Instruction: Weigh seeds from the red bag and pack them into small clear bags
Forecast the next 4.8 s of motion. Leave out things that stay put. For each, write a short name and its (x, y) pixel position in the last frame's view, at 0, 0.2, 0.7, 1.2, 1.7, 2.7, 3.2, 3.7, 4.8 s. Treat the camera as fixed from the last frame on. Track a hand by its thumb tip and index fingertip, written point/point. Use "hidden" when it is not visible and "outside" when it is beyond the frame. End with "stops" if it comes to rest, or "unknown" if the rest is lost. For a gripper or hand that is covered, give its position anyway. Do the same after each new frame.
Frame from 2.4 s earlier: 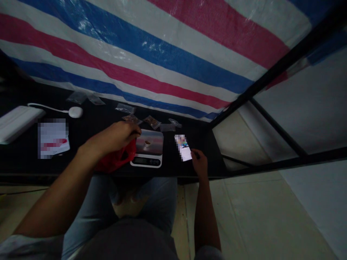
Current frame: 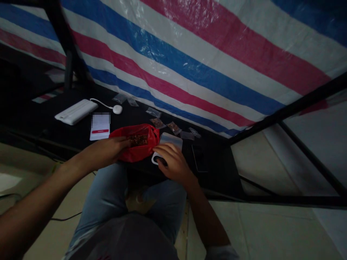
left hand: (122, 150)/(131, 150) (122, 147)/(128, 145) (130, 153)/(127, 159) (134, 147)/(136, 137) (137, 144)/(141, 134) (137, 139)/(142, 139) (137, 138)/(144, 138) (149, 136)/(153, 138) (168, 143)/(174, 148)
right hand: (160, 158)/(153, 148) (147, 149)/(136, 139) (152, 152)/(151, 148) (136, 147)/(133, 137) (144, 137)/(140, 137) (165, 135)/(161, 136) (169, 144)/(167, 146) (175, 136)/(171, 137) (176, 145)/(173, 145)

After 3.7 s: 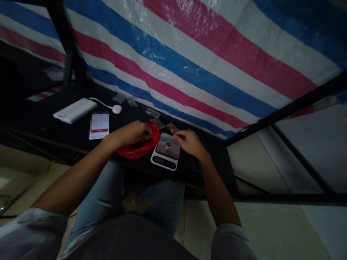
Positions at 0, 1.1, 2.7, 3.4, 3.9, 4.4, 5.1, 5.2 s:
left hand: (149, 136)/(153, 138) (168, 143)/(173, 148) (159, 145)/(161, 148) (169, 142)/(171, 146) (165, 138)/(167, 141) unknown
right hand: (174, 137)/(170, 138) (175, 145)/(172, 146) (204, 161)/(205, 161) (199, 162)/(204, 166) stops

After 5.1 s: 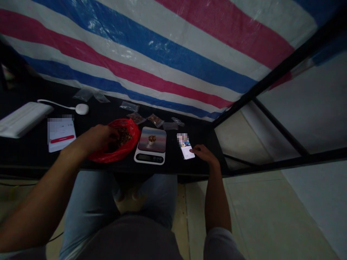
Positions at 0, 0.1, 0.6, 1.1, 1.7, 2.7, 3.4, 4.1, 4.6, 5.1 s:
left hand: (113, 138)/(119, 138) (113, 138)/(118, 138) (117, 137)/(123, 137) (119, 139)/(126, 138) (149, 136)/(154, 140) (149, 138)/(156, 143) unknown
right hand: (190, 150)/(193, 153) (189, 151)/(193, 153) (189, 150)/(192, 153) (183, 147)/(190, 149) (187, 145)/(190, 149) (190, 156)/(191, 146) stops

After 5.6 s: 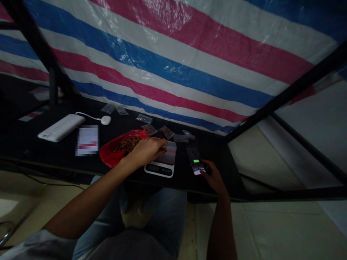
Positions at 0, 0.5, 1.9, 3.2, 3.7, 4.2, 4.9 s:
small clear zip bag: (181, 138) (184, 138) (135, 145) (154, 150) (160, 149) (162, 145) (161, 145)
small portion of brown seeds: (162, 150) (162, 150) (162, 150) (162, 150) (167, 150) (157, 145) (154, 141)
left hand: (163, 150)/(165, 148) (186, 145)/(183, 139) (138, 146)/(142, 137) (156, 153)/(161, 138) (158, 155)/(163, 139) (161, 151)/(162, 133) (154, 141)/(150, 124)
right hand: (201, 171)/(201, 161) (201, 170)/(201, 160) (201, 171)/(201, 161) (186, 160)/(189, 151) (163, 155)/(161, 147) (165, 147)/(161, 144) (165, 151)/(163, 142)

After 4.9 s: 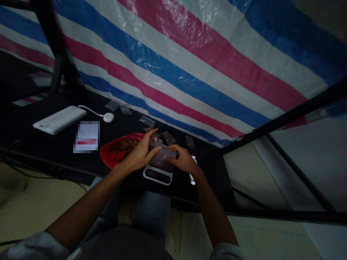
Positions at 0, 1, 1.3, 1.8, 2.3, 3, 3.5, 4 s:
small clear zip bag: (164, 151) (180, 139) stops
small portion of brown seeds: (158, 147) (180, 140) stops
small portion of brown seeds: hidden hidden hidden (143, 146) (165, 152) (162, 156) stops
left hand: (160, 147)/(157, 129) (133, 155)/(141, 147) (135, 151)/(142, 150) (143, 147)/(149, 148) (163, 154)/(166, 156) (148, 144)/(147, 148) (137, 150)/(141, 150) (141, 146)/(145, 148)
right hand: (167, 157)/(166, 149) (180, 143)/(178, 137) (184, 158)/(182, 156) (192, 170)/(190, 169) (197, 174)/(197, 170) (197, 176)/(197, 173) (183, 174)/(181, 171) (183, 175)/(181, 173)

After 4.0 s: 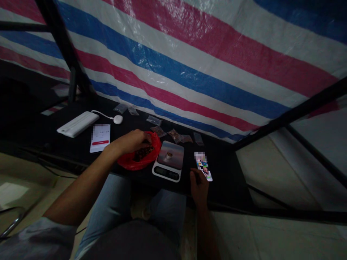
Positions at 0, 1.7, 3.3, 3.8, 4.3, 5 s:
left hand: (148, 144)/(153, 146) (143, 149)/(148, 148) (172, 152)/(175, 156) (142, 149)/(144, 151) (139, 151)/(145, 152) (156, 145)/(160, 147)
right hand: (191, 171)/(189, 170) (192, 172)/(190, 171) (193, 171)/(190, 172) (191, 173)/(188, 174) (206, 181)/(205, 178) (207, 182)/(205, 180)

